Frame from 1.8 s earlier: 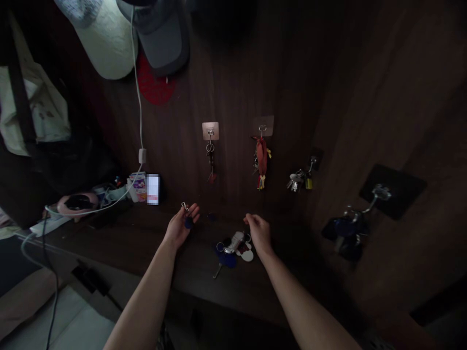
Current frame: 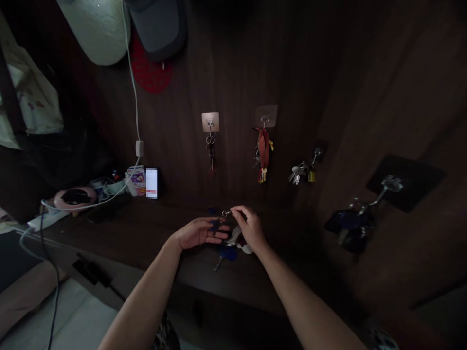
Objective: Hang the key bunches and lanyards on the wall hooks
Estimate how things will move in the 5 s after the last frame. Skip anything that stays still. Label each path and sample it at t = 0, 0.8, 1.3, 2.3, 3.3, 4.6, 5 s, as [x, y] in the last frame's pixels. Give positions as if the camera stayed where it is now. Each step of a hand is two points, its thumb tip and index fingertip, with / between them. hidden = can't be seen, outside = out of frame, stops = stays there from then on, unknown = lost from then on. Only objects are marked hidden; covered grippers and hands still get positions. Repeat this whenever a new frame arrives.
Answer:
blue fob with metal clip: [217, 223] [219, 218] [221, 221] [219, 224] [201, 166] [210, 153] [210, 153]
left hand: [215, 226]/[225, 221] [217, 230]/[220, 216] [217, 230]/[222, 216] [217, 223]/[220, 224] [205, 166]/[204, 170] [210, 175]/[208, 175] [200, 198]/[200, 197]
right hand: [234, 211]/[230, 211] [235, 210]/[231, 211] [238, 209]/[233, 209] [225, 217]/[221, 215] [247, 214]/[241, 212] stops

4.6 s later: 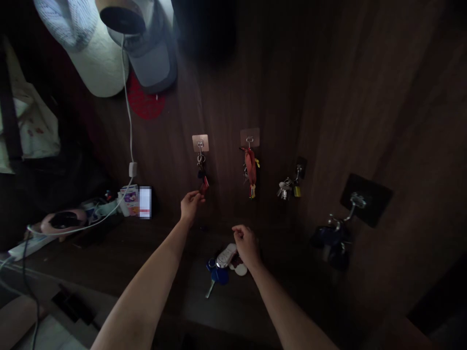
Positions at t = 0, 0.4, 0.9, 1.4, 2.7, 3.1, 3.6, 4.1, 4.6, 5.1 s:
small blue fob on ring: [203, 229] [203, 229] [201, 228] [200, 230] [217, 234] [216, 231] [218, 229] [212, 231] [201, 229] [194, 213]
left hand: [201, 193]/[199, 192] [192, 216]/[192, 215] [202, 229]/[201, 221] [203, 231]/[205, 228] [220, 241]/[221, 227] [213, 229]/[216, 228] [209, 225]/[211, 228] [207, 225]/[209, 222] [201, 221]/[203, 220] [197, 205]/[196, 205]
right hand: [238, 232]/[232, 231] [237, 232]/[232, 231] [236, 233]/[231, 231] [236, 233]/[231, 231] [223, 232]/[223, 230] [222, 231]/[221, 229] [222, 231]/[222, 234] [217, 233]/[214, 244] [221, 230]/[217, 234] [231, 229]/[226, 234]

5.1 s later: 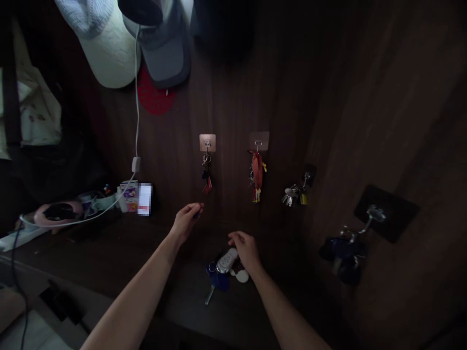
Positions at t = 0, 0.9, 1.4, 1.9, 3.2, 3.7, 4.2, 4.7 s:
small blue fob on ring: [197, 214] [206, 159] [204, 167] stops
key bunch with blue fobs: [217, 278] [217, 278] [217, 278] [217, 278] [215, 275] [202, 251] [204, 250] [194, 242]
left hand: [201, 206]/[199, 206] [208, 159]/[206, 155] [206, 173]/[201, 163] [201, 202]/[196, 195] [208, 262]/[214, 248] [196, 242]/[202, 241] [197, 243]/[197, 243] [194, 229]/[196, 231]

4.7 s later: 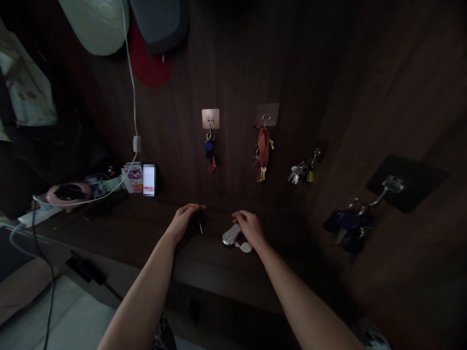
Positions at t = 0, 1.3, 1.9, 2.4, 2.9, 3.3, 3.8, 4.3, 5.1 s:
key bunch with blue fobs: [201, 218] [218, 214] [218, 213] stops
left hand: [199, 206]/[202, 208] [217, 219]/[217, 203] [217, 219]/[216, 201] [217, 217]/[219, 204] [215, 215]/[215, 209] [215, 214]/[214, 213] [215, 212]/[214, 214] [211, 209]/[212, 208] [214, 213]/[215, 202]
right hand: [236, 213]/[231, 217] [221, 220]/[222, 221] [227, 213]/[226, 218] [234, 209]/[233, 213] [233, 210]/[233, 215] [234, 208]/[233, 214] [231, 210]/[231, 214] [231, 210]/[231, 209] [227, 212]/[228, 203]

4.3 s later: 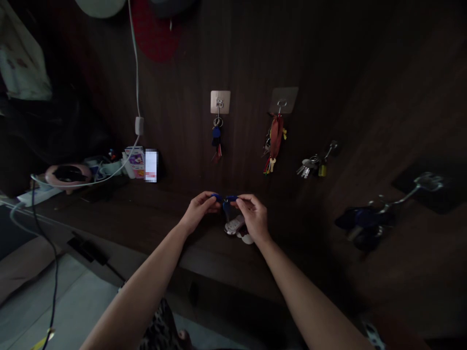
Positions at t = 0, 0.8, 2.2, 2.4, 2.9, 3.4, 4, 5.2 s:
key bunch with blue fobs: [225, 200] [225, 200] [225, 201] [225, 202] [223, 202] [224, 202] [224, 202] [206, 177]
left hand: [216, 198]/[217, 197] [219, 203]/[220, 192] [224, 210]/[221, 196] [224, 210]/[220, 198] [224, 211]/[219, 197] [223, 210]/[221, 196] [224, 211]/[222, 194] [212, 168]/[213, 168]
right hand: [238, 200]/[237, 199] [234, 202]/[234, 193] [230, 207]/[232, 199] [230, 206]/[232, 198] [229, 207]/[231, 198] [229, 208]/[231, 199] [229, 207]/[231, 199] [246, 200]/[242, 198]

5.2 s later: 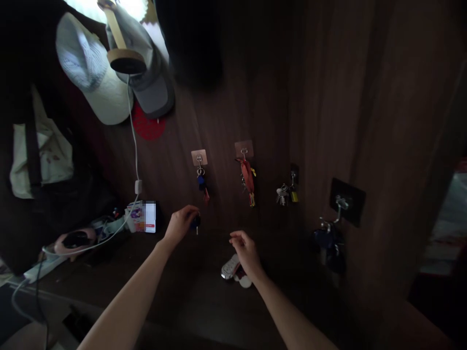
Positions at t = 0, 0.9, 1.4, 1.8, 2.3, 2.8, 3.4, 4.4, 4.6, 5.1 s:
key bunch with blue fobs: [196, 222] [199, 177] [200, 180] stops
silver car key with white charm: [233, 268] [233, 268] [233, 268] [233, 268] [233, 268] [233, 268] [236, 266] [235, 258] stops
left hand: [198, 213]/[200, 213] [197, 167]/[196, 166] [198, 170]/[198, 169] [198, 183]/[197, 181] [204, 224]/[205, 223] [217, 246]/[219, 248] [230, 280]/[229, 251] [220, 258]/[224, 250] stops
right hand: [233, 238]/[231, 236] [233, 238]/[231, 237] [234, 237]/[232, 237] [237, 239]/[233, 238] [237, 240]/[234, 239] [241, 237]/[239, 236] [246, 242]/[242, 239] [250, 262]/[242, 261] [246, 263]/[242, 262] [241, 249]/[239, 251]

